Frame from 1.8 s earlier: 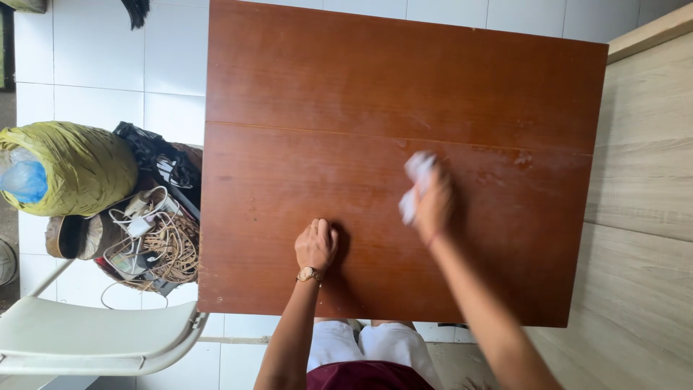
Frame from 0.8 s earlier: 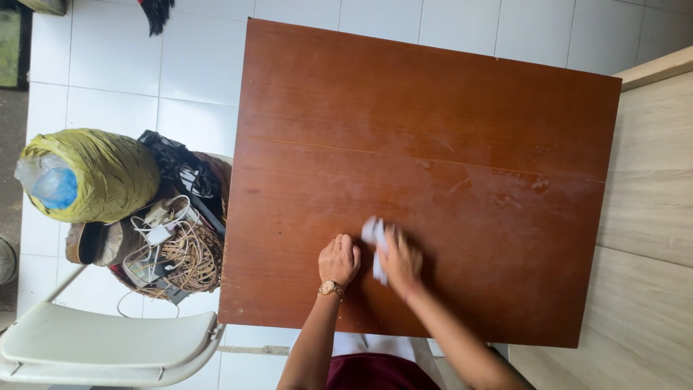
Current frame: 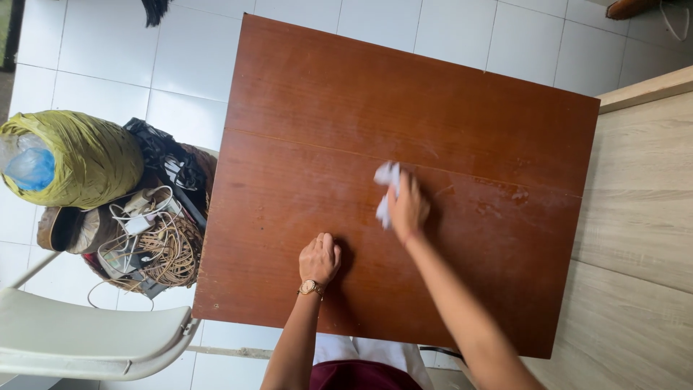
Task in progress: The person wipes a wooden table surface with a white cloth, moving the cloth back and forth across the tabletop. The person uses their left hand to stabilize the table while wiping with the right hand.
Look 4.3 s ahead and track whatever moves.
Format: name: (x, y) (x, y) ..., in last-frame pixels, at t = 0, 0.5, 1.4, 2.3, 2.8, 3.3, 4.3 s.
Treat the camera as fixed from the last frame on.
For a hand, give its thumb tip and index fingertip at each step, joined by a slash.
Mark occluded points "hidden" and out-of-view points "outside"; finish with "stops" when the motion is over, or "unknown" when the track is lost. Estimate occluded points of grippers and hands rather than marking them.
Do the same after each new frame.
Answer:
white cloth: (388, 191) (361, 280) (368, 212) (428, 192) (475, 229) (434, 304) (439, 268)
right hand: (391, 187)/(401, 172) (362, 279)/(364, 263) (371, 212)/(388, 196) (430, 189)/(443, 185) (481, 225)/(497, 221) (436, 300)/(446, 301) (443, 266)/(459, 257)

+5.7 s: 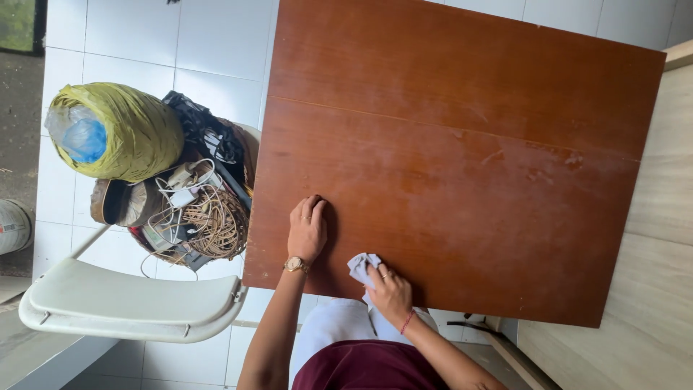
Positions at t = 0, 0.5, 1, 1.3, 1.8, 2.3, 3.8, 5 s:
white cloth: (365, 272) (383, 160) (315, 159) (309, 218) (305, 138) (307, 198) (375, 232) (429, 148)
left hand: (320, 214)/(323, 201) (314, 216)/(318, 199) (264, 218)/(258, 204) (267, 215)/(260, 202) (269, 216)/(263, 201) (271, 217)/(264, 201) (276, 214)/(266, 198) (274, 211)/(264, 197)
right hand: (369, 282)/(370, 268) (384, 160)/(398, 140) (323, 160)/(322, 140) (318, 229)/(309, 209) (308, 139)/(308, 130) (315, 192)/(307, 186) (376, 233)/(381, 221) (431, 141)/(442, 126)

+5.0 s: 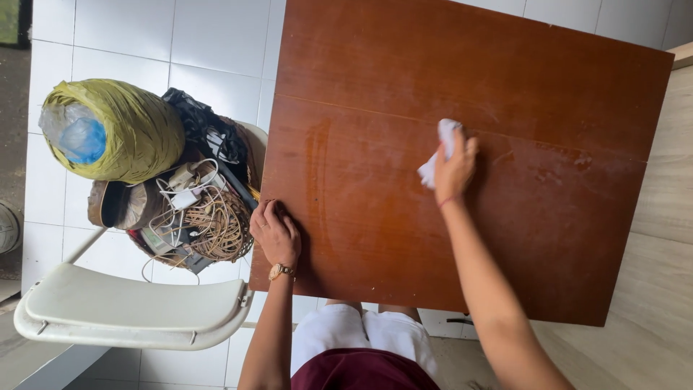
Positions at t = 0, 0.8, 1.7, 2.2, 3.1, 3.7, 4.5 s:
white cloth: (442, 151) (347, 189) (304, 215) (323, 161) (374, 65) (330, 53) (474, 62)
left hand: (283, 215)/(274, 200) (285, 219)/(274, 202) (278, 219)/(269, 203) (284, 218)/(271, 203) (310, 159)/(306, 136) stops
right hand: (444, 143)/(456, 128) (353, 186)/(350, 172) (304, 218)/(290, 209) (323, 161)/(312, 152) (373, 55)/(385, 46) (331, 53)/(320, 43) (478, 53)/(489, 31)

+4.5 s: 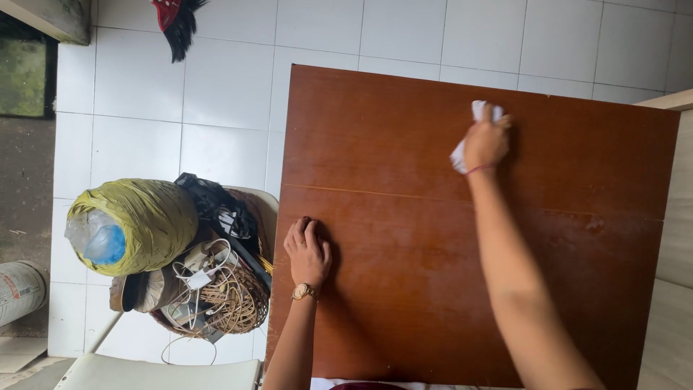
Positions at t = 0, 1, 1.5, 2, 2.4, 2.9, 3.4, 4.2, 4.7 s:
white cloth: (475, 132) (357, 222) (480, 214) (536, 242) (357, 272) (455, 265) (541, 297) (492, 294) (581, 323)
left hand: (321, 242)/(315, 221) (319, 241)/(311, 220) (319, 241)/(311, 220) (319, 241)/(312, 219) (318, 241)/(312, 219) (319, 240)/(311, 220) (318, 239)/(312, 219) (355, 249)/(356, 234) (429, 268)/(435, 252)
right hand: (479, 124)/(488, 104) (354, 220)/(357, 199) (488, 204)/(511, 198) (542, 232)/(560, 230) (357, 276)/(353, 258) (456, 258)/(479, 249) (547, 288)/(563, 286) (489, 288)/(517, 283) (587, 312)/(603, 312)

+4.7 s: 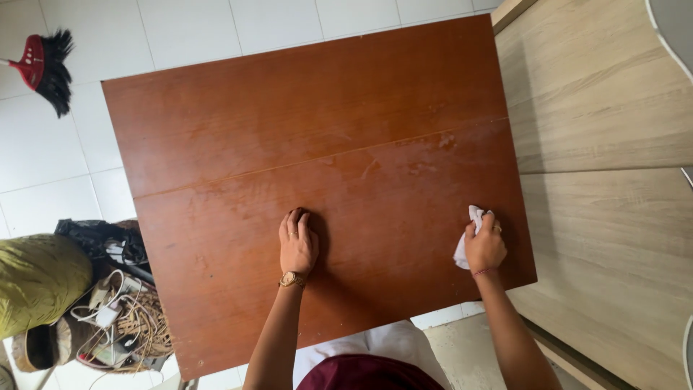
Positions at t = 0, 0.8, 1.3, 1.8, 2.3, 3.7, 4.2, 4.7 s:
white cloth: (470, 234) (447, 158) (451, 157) (352, 189) (422, 173) (373, 208) (354, 220) (353, 233)
left hand: (309, 230)/(306, 213) (311, 227)/(307, 211) (310, 229)/(307, 212) (310, 230)/(307, 212) (310, 229)/(306, 212) (369, 222)/(352, 211) (334, 231)/(336, 207) (335, 229)/(337, 214)
right hand: (472, 222)/(484, 218) (457, 146)/(460, 137) (454, 147)/(465, 135) (350, 187)/(349, 177) (425, 159)/(450, 141) (441, 217)/(420, 187) (369, 234)/(353, 225) (367, 226)/(356, 223)

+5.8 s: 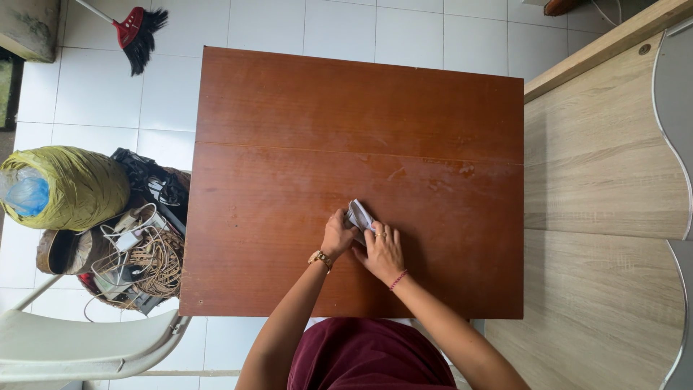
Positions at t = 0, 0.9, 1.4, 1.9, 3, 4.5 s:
white cloth: (360, 220) (483, 209) (428, 231) (441, 279) (491, 211) (509, 205)
left hand: (357, 228)/(350, 213) (342, 230)/(330, 204) (340, 229)/(329, 204) (385, 242)/(389, 220) (394, 244)/(395, 225) (395, 244)/(394, 225)
right hand: (355, 248)/(368, 237) (485, 206)/(499, 197) (423, 235)/(430, 223) (437, 287)/(442, 277) (490, 206)/(504, 194) (510, 195)/(520, 195)

